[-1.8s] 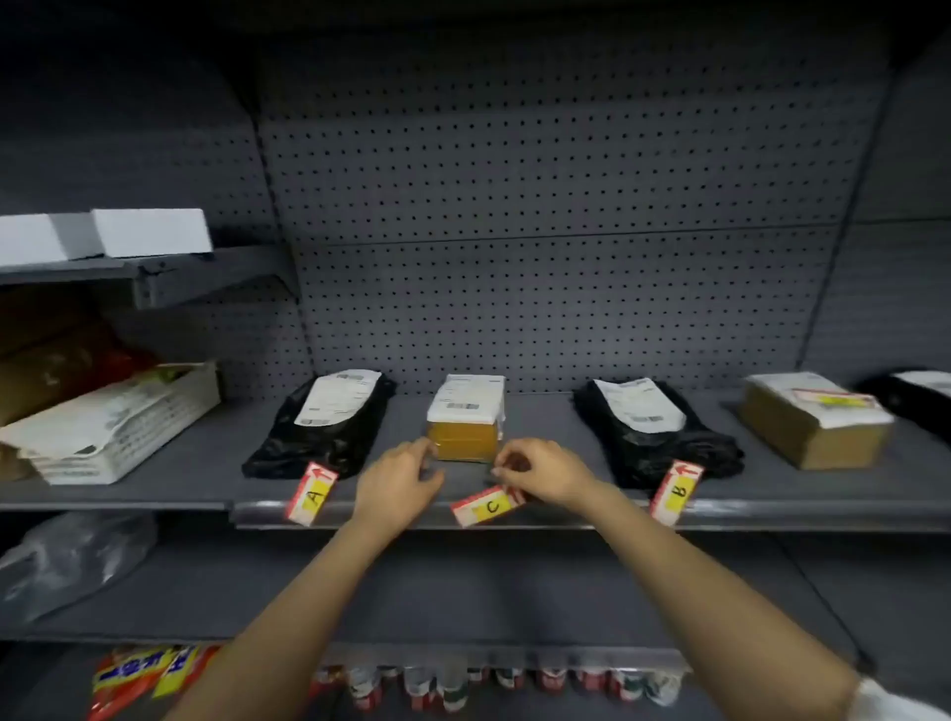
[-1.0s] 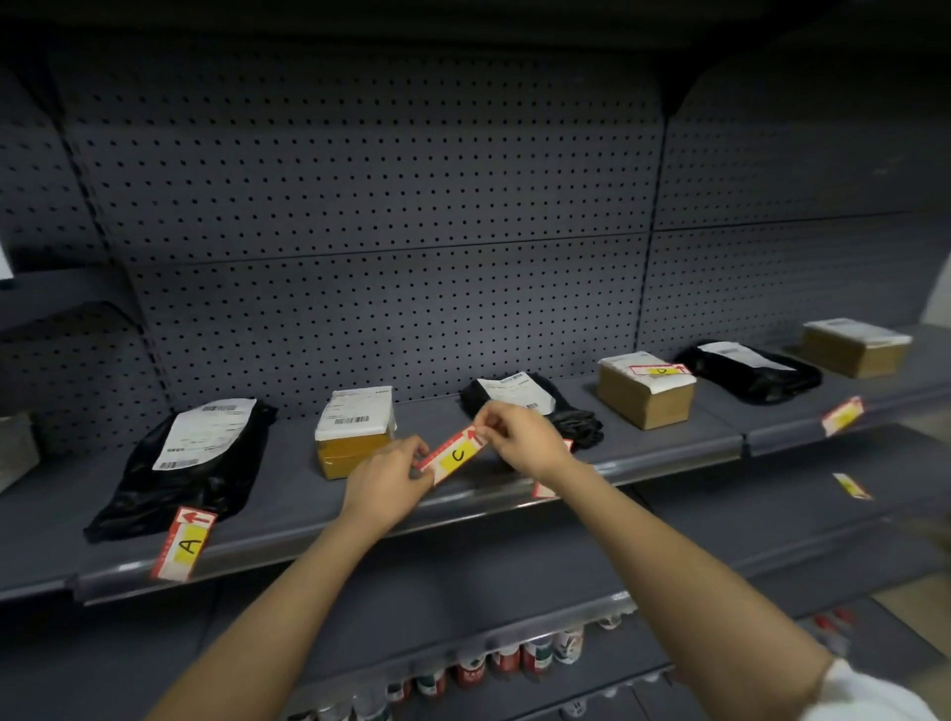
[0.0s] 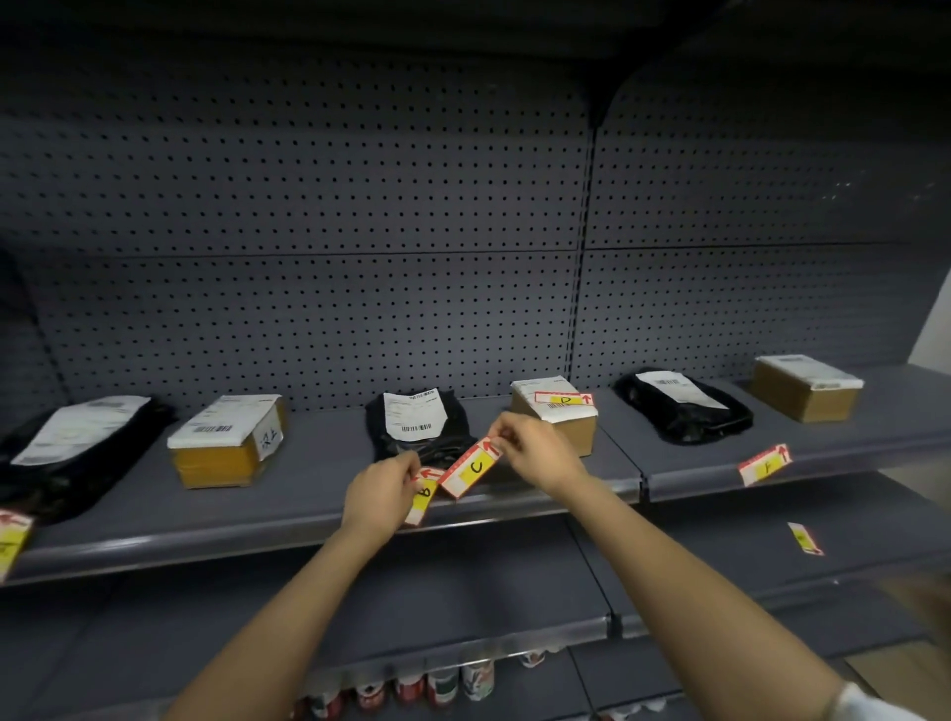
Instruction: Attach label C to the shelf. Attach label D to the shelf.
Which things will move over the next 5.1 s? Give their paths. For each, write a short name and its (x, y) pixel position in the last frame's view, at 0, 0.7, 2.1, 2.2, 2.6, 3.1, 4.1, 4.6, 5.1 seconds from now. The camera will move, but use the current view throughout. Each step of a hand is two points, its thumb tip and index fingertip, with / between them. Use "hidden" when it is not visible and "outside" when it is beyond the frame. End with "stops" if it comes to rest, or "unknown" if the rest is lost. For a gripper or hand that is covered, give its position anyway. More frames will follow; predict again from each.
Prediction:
red and yellow label marked B: (422, 495) (415, 501) (165, 513) (183, 512) (197, 506) (199, 527) (229, 518) stops
red and yellow label marked C: (471, 467) (450, 486) stops
red and yellow label marked D: (563, 398) (563, 398) (563, 398) (563, 398) (563, 398) (563, 398) (563, 398) (565, 397) (577, 382)
left hand: (419, 478)/(414, 476) (415, 489)/(413, 483) (168, 554)/(166, 525) (182, 557)/(177, 525) (193, 561)/(192, 534) (194, 559)/(189, 538) (540, 487)/(539, 461) (547, 404)/(540, 392) (553, 404)/(546, 393)
right hand: (494, 440)/(493, 441) (461, 454)/(460, 452) (207, 487)/(217, 484) (227, 488)/(238, 485) (236, 489)/(247, 486) (223, 505)/(236, 498) (621, 481)/(619, 467) (597, 399)/(605, 398) (588, 384)/(603, 385)

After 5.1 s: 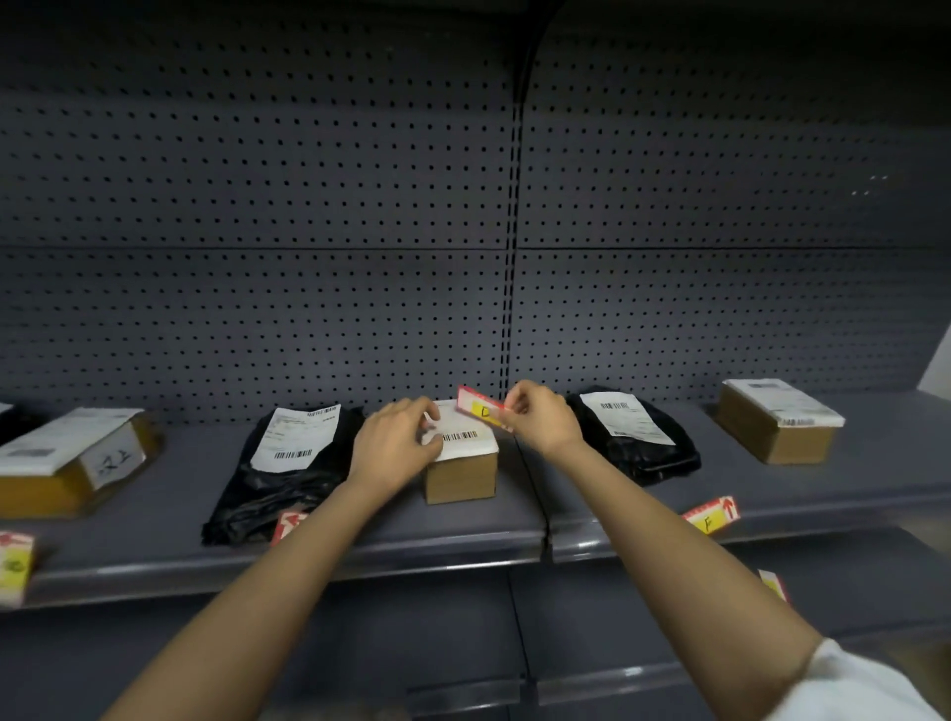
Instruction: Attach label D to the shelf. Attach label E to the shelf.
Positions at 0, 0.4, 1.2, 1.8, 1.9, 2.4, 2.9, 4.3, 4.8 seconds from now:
red and yellow label marked D: (483, 407) (505, 492) (483, 521) (468, 524) (465, 524) (469, 532) stops
red and yellow label marked E: (773, 584) (773, 584) (773, 584) (773, 584) (773, 584) (773, 584) (773, 584) (766, 593) (753, 591)
left hand: (438, 436)/(434, 421) (451, 546)/(434, 530) (428, 572)/(423, 542) (428, 576)/(427, 560) (430, 577)/(427, 561) (457, 540)/(443, 525) (688, 525)/(677, 518) (789, 610)/(776, 600) (754, 584)/(744, 575)
right hand: (490, 412)/(507, 414) (523, 492)/(520, 488) (493, 515)/(492, 507) (477, 514)/(476, 505) (476, 511)/(475, 500) (488, 510)/(490, 495) (729, 521)/(720, 521) (814, 614)/(810, 585) (778, 611)/(776, 567)

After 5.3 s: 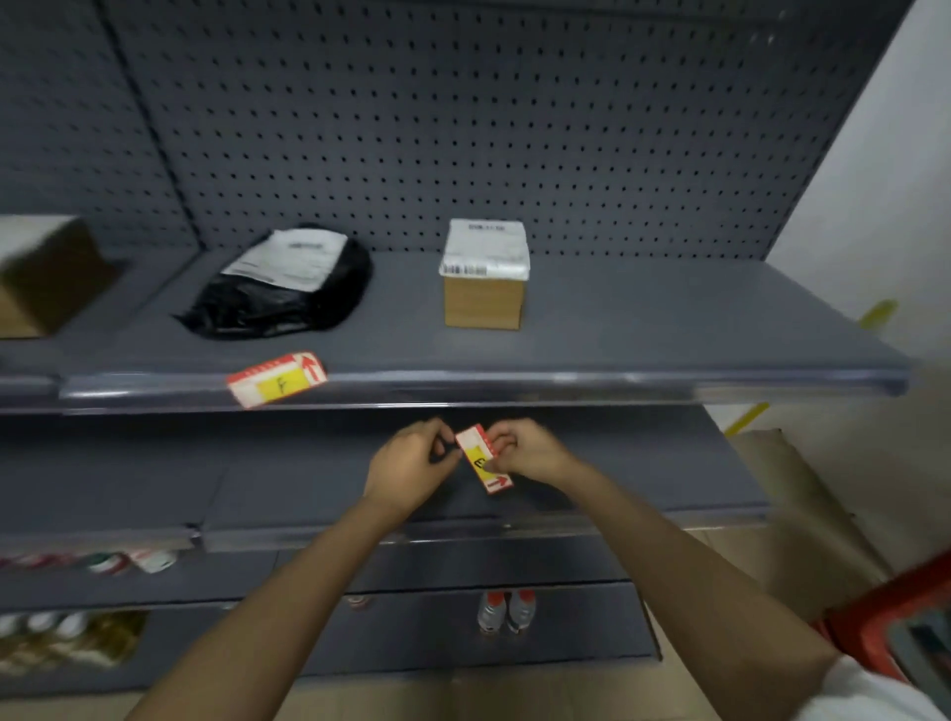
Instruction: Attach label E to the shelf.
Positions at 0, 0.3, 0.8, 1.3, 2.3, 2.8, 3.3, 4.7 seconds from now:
red and yellow label marked E: (483, 458) (400, 485) (194, 365) (192, 347) (211, 346) (233, 352) (226, 371) (208, 365)
red and yellow label marked F: (276, 381) (276, 381) (276, 381) (276, 381) (254, 389) (252, 398) (270, 393) (522, 373)
left hand: (458, 452)/(451, 442) (378, 461)/(370, 456) (165, 373)/(139, 378) (177, 350)/(182, 340) (211, 354)/(210, 346) (237, 359)/(236, 349) (230, 367)/(226, 355) (261, 424)/(247, 400)
right hand: (493, 476)/(486, 458) (405, 495)/(395, 482) (239, 364)/(235, 354) (239, 344)/(246, 325) (259, 371)/(252, 366) (265, 382)/(261, 378) (297, 377)/(288, 373) (331, 359)/(314, 360)

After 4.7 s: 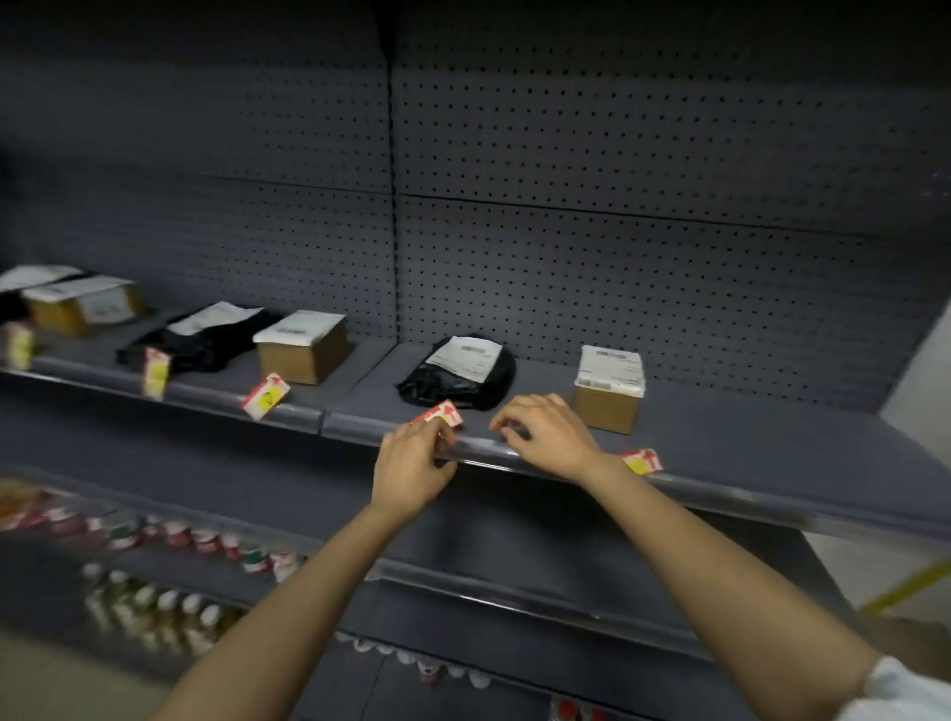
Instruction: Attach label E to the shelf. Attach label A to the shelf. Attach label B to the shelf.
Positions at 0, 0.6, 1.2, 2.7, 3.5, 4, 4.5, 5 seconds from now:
red and yellow label marked E: (441, 416) (423, 423) stops
left hand: (451, 462)/(447, 444) outside outside outside outside outside (17, 347)/(17, 344) outside
right hand: (505, 427)/(492, 426) outside outside outside outside outside/(1, 310) (24, 331)/(35, 332) (18, 346)/(25, 345)

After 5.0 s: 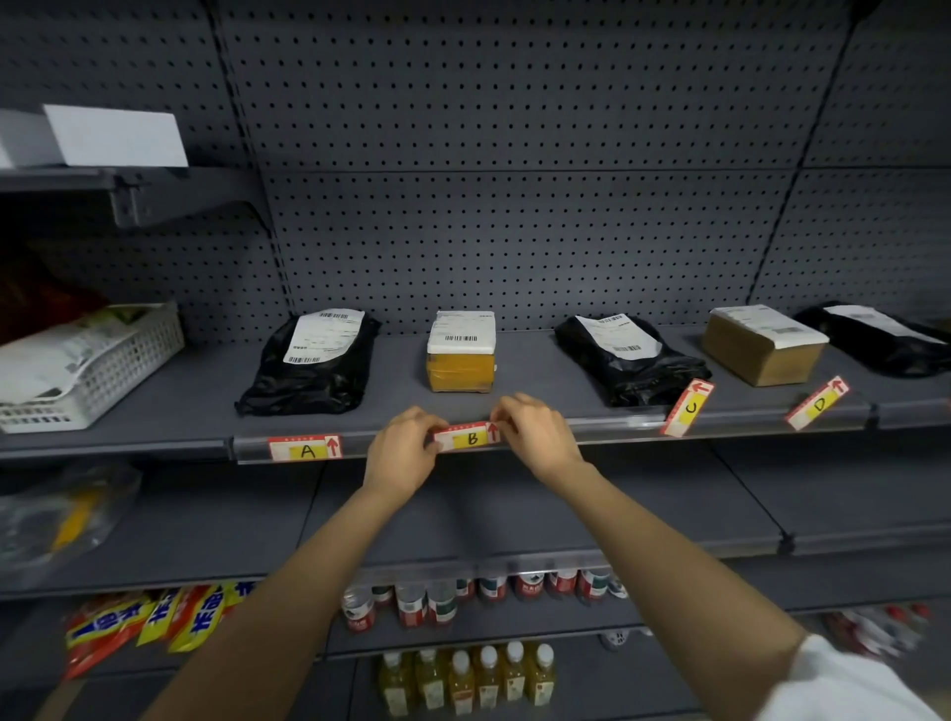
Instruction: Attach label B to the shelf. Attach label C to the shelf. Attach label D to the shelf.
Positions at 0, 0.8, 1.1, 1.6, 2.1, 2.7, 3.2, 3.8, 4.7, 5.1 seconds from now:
red and yellow label marked C: (687, 407) (687, 407) (693, 407) (688, 411) (661, 419) (670, 428) (691, 426) stops
red and yellow label marked D: (817, 403) (817, 403) (817, 403) (817, 403) (817, 403) (817, 403) (817, 403) (822, 406) (806, 421) (803, 421)
left hand: (436, 440)/(445, 424) (600, 426)/(602, 410) (682, 425)/(673, 403) (674, 417)/(671, 411) (640, 407)/(642, 409) (651, 415)/(660, 408) (706, 398)/(711, 385) (830, 406)/(823, 392) (806, 414)/(807, 406) (874, 408)/(871, 397)
right hand: (504, 421)/(498, 418) (642, 421)/(638, 400) (725, 393)/(712, 375) (707, 387)/(707, 384) (686, 404)/(683, 397) (704, 422)/(694, 418) (764, 386)/(754, 379) (868, 383)/(849, 373) (854, 407)/(838, 405) (919, 399)/(902, 386)

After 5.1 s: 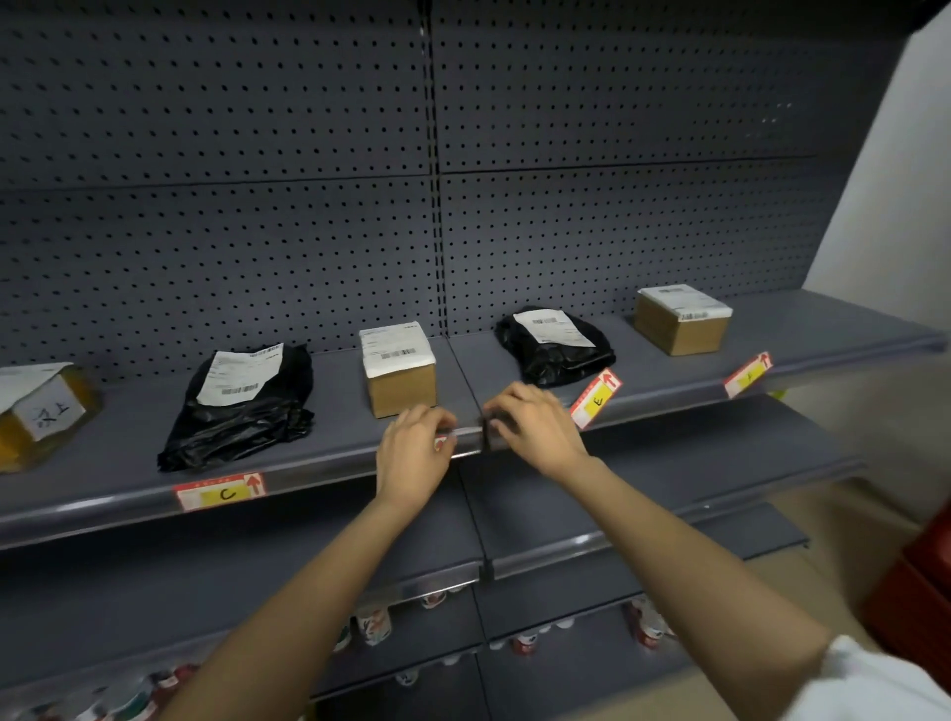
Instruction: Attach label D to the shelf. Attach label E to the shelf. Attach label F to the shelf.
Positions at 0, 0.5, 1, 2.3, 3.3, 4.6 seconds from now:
left hand: (452, 437)/(453, 425) (583, 408)/(577, 390) (586, 420)/(585, 401) (744, 383)/(737, 367) (730, 385)/(720, 371) (735, 402)/(731, 371)
right hand: (495, 421)/(488, 407) (608, 387)/(592, 370) (630, 396)/(618, 398) (786, 360)/(763, 352) (764, 363)/(750, 366) (786, 408)/(763, 388)

